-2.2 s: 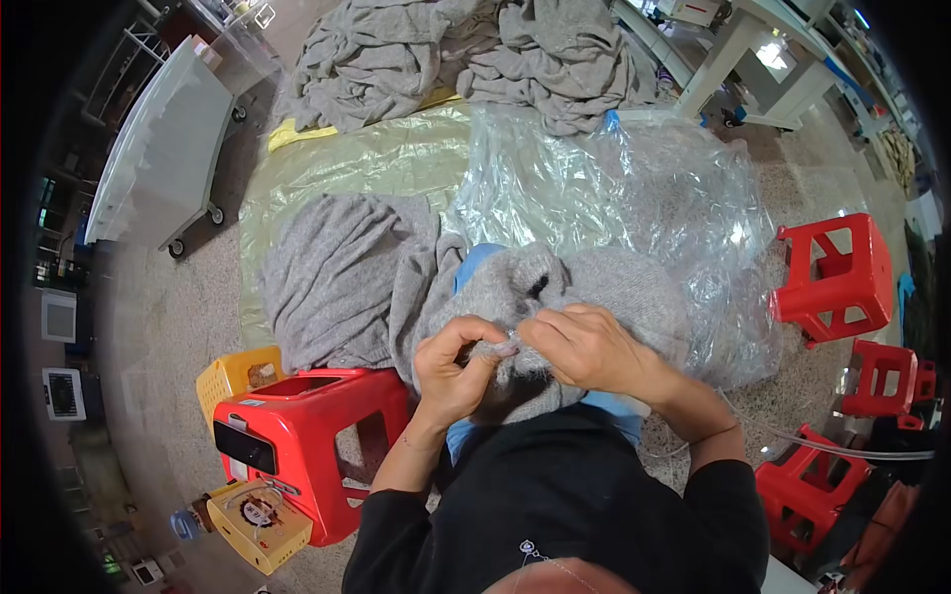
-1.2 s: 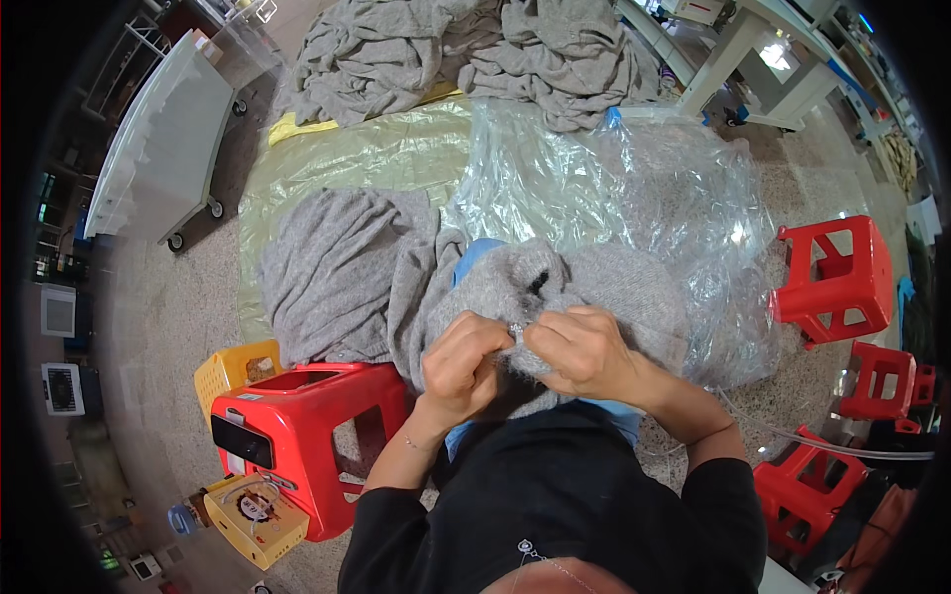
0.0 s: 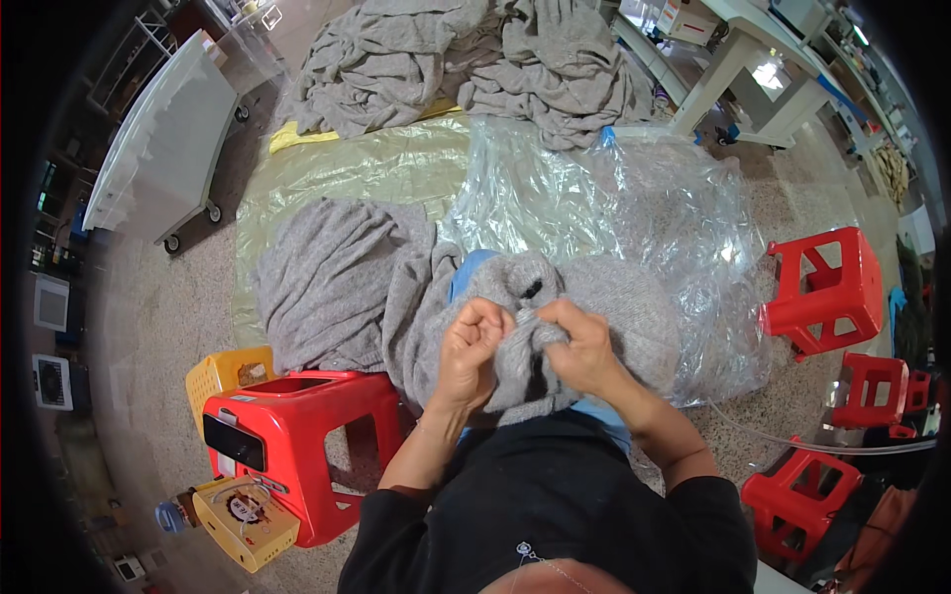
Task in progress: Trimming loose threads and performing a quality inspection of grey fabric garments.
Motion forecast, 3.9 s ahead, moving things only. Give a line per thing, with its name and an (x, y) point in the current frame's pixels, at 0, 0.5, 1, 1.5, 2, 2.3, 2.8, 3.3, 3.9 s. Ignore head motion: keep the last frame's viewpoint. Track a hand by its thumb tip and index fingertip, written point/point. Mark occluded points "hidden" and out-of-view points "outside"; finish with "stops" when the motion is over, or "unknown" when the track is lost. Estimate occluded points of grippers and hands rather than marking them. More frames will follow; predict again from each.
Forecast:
grey knit garment: (553, 324) (590, 360) (759, 280) (681, 85) (625, 120) stops
grey knit garment: (412, 300) (412, 300) (412, 300) (412, 300) (412, 300) (412, 300) (336, 255) (410, 266) (565, 299)
left hand: (504, 325)/(500, 321) (459, 311)/(459, 308) (421, 313)/(418, 309) (432, 312)/(431, 311) (449, 361)/(437, 360) (473, 392)/(437, 381) (430, 380)/(418, 383) (360, 243)/(357, 223) (507, 247)/(504, 221)
right hand: (552, 339)/(535, 314) (685, 394)/(662, 385) (823, 97)/(809, 88) (739, 25)/(743, 10) (597, 285)/(590, 263) (598, 302)/(594, 284) (600, 297)/(595, 278) (452, 316)/(444, 249) (642, 269)/(628, 259)

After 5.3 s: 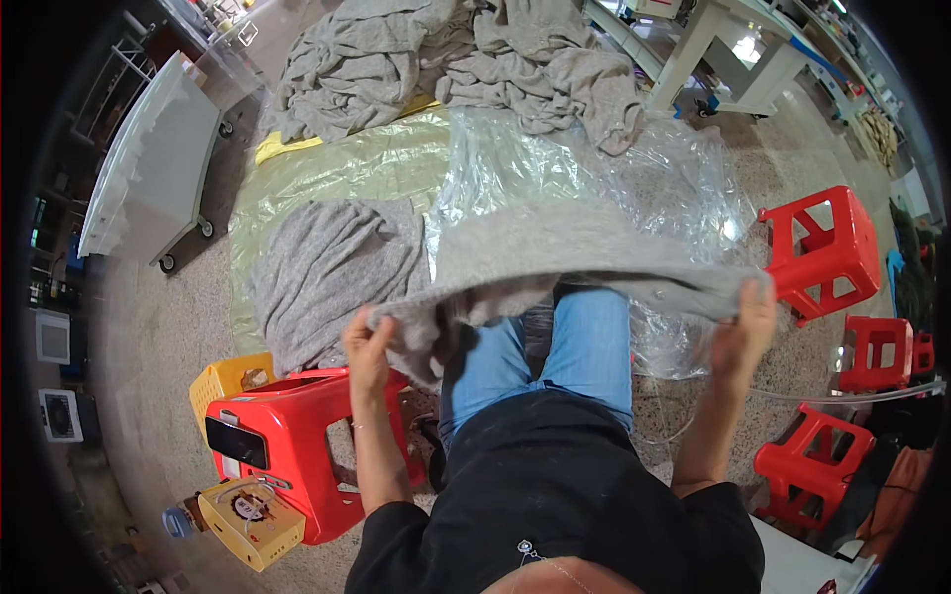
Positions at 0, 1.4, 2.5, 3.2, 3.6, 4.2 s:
grey knit garment: (542, 267) (518, 333) (504, 326) (508, 319) (516, 327) (509, 331)
left hand: (389, 321)/(388, 318) (492, 307)/(492, 299) (500, 336)/(499, 324) (512, 336)/(510, 306) (452, 312)/(458, 315) (496, 326)/(493, 316)
right hand: (752, 280)/(743, 274) (519, 345)/(509, 324) (526, 334)/(518, 323) (536, 321)/(536, 306) (571, 292)/(560, 277) (503, 293)/(510, 292)

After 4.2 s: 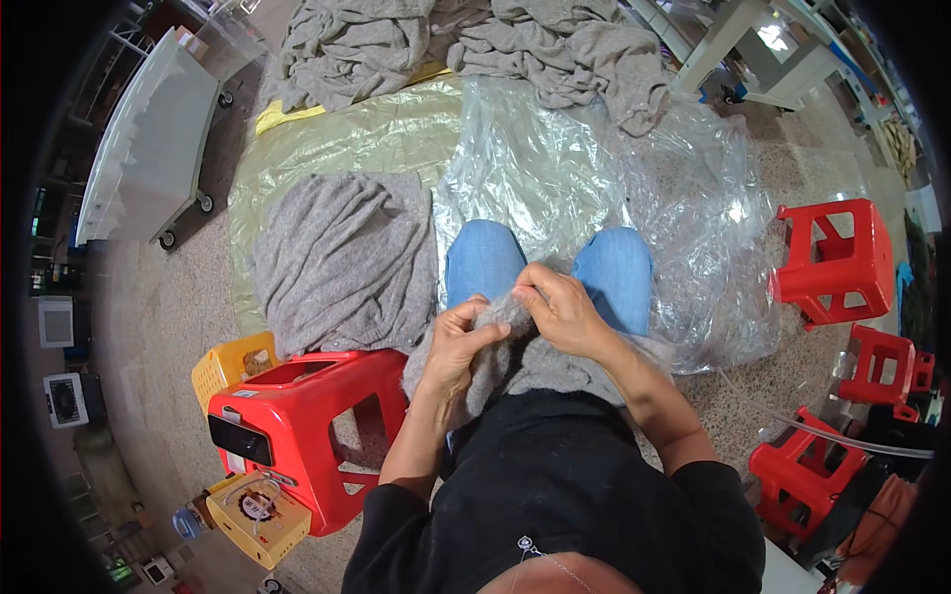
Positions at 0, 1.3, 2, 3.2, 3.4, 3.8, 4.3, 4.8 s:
grey knit garment: (528, 356) (549, 349) (532, 360) (532, 347) (544, 347) (589, 325) (546, 341) (544, 342)
left hand: (509, 329)/(507, 316) (469, 312)/(472, 306) (510, 330)/(508, 322) (503, 345)/(505, 330) (459, 319)/(466, 312) (580, 251)/(593, 244) (526, 313)/(527, 298) (496, 290)/(503, 294)
right hand: (519, 293)/(526, 292) (628, 318)/(607, 276) (540, 351)/(531, 336) (579, 307)/(571, 293) (616, 293)/(608, 286) (653, 238)/(635, 228) (542, 283)/(545, 289) (531, 287)/(534, 295)

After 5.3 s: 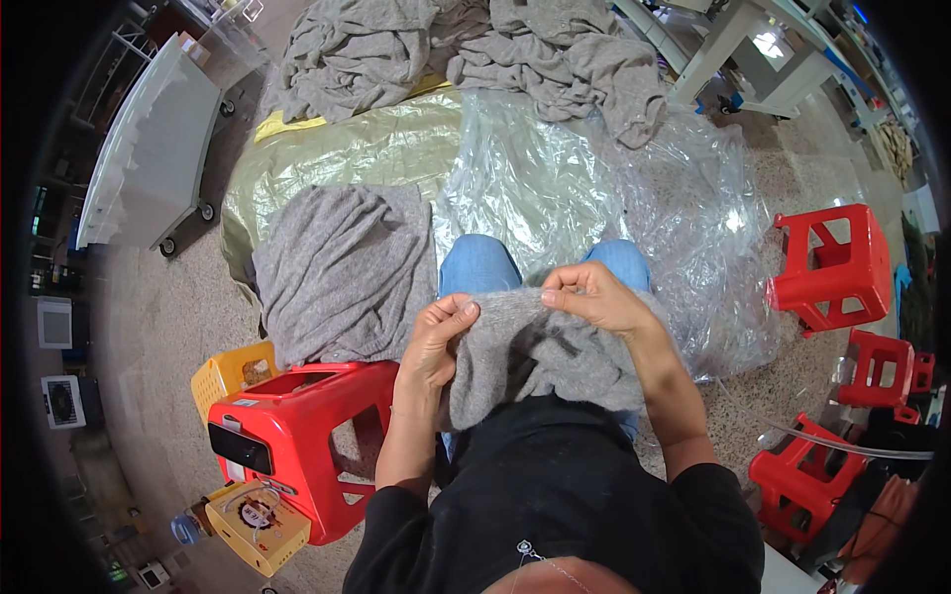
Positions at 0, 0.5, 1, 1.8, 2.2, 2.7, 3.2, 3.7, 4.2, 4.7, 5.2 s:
left hand: (476, 304)/(479, 306) (515, 333)/(510, 321) (500, 311)/(493, 297) (473, 296)/(473, 287) (460, 306)/(466, 306) (509, 327)/(510, 320) (516, 336)/(514, 329) (514, 338)/(512, 330) (499, 334)/(497, 326) (510, 336)/(509, 326) (500, 319)/(494, 310)
right hand: (543, 301)/(541, 307) (520, 302)/(525, 307) (518, 317)/(522, 310) (538, 332)/(542, 320) (632, 313)/(621, 290) (539, 341)/(536, 333) (550, 340)/(537, 324) (566, 312)/(567, 297) (514, 330)/(517, 320) (515, 307)/(521, 309) (511, 315)/(517, 312)

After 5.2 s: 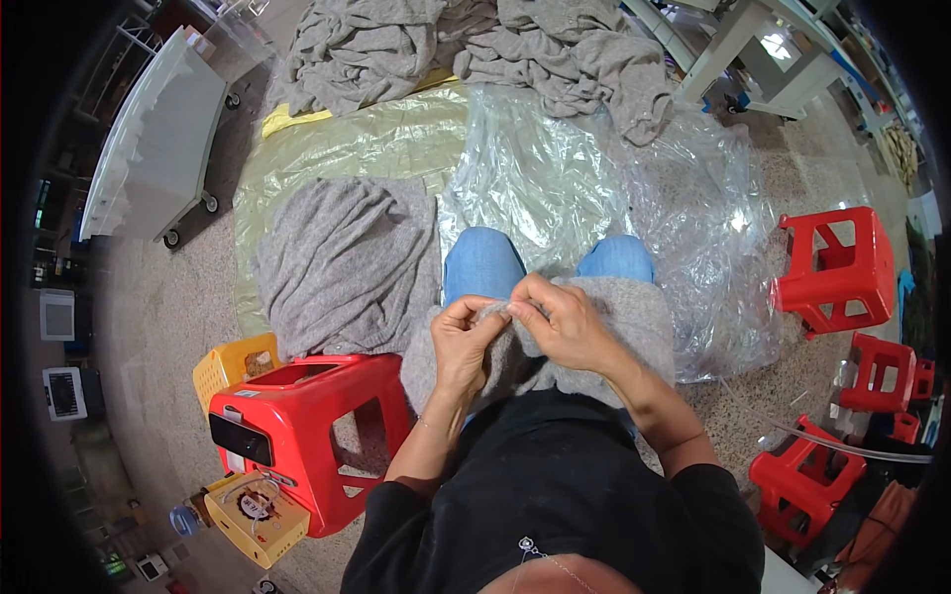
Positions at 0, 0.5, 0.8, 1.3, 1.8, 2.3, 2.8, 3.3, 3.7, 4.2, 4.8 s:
grey knit garment: (542, 349) (540, 338) (543, 340) (541, 338) (541, 336) (540, 338) (539, 335) (538, 336) (540, 334) (541, 334) (599, 243)
left hand: (504, 312)/(498, 303) (438, 297)/(439, 293) (444, 298)/(451, 297) (513, 314)/(519, 316) (516, 325)/(509, 311) (519, 342)/(521, 336) (507, 326)/(501, 320) (513, 332)/(507, 329) (511, 342)/(506, 338) (524, 346)/(512, 326) (460, 329)/(453, 307)
right hand: (516, 307)/(521, 305) (611, 309)/(602, 288) (619, 317)/(608, 296) (558, 333)/(541, 315) (555, 337)/(537, 321) (559, 346)/(536, 328) (546, 338)/(538, 328) (546, 352)/(541, 336) (532, 358)/(534, 338) (541, 336)/(534, 321) (709, 88)/(697, 60)

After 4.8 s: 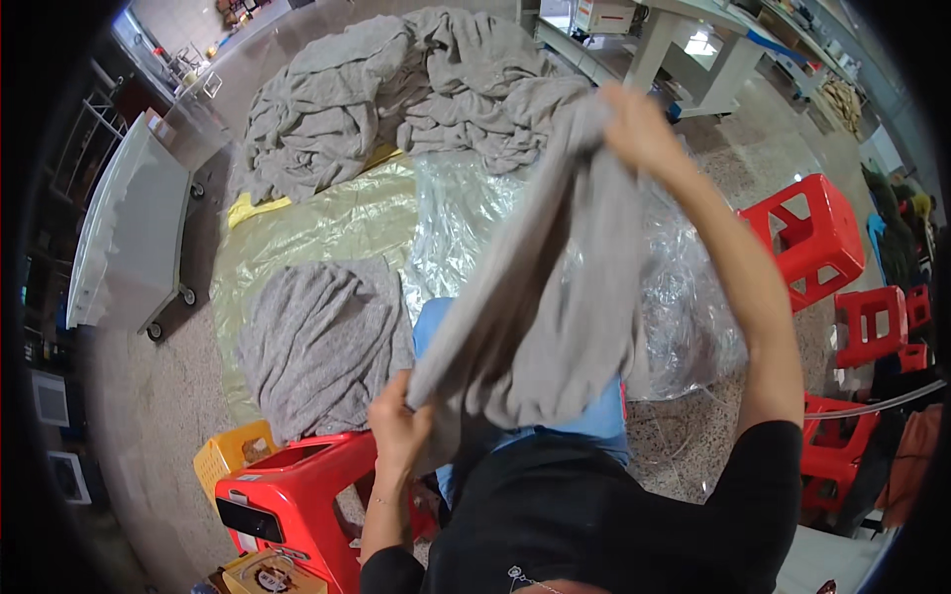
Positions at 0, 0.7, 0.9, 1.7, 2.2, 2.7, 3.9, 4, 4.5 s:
grey knit garment: (547, 290) (561, 85) (543, 125) stops
grey knit garment: (322, 346) (322, 346) (322, 346) (322, 346) (308, 354) (329, 356) (319, 364) (352, 355) (453, 306)
left hand: (426, 400)/(416, 381) (424, 385)/(418, 380) (411, 391)/(406, 387) (343, 393)/(310, 430) (356, 394)/(337, 413) (415, 341)/(388, 347) (351, 390)/(326, 375) (377, 388)/(313, 372) (405, 399)/(384, 386)
right hand: (613, 116)/(598, 91) (567, 201)/(562, 170) (527, 312)/(522, 293) (571, 305)/(570, 291) (579, 304)/(579, 288) (575, 300)/(574, 287) (372, 386)/(348, 374) (380, 350)/(364, 333) (508, 283)/(487, 262)

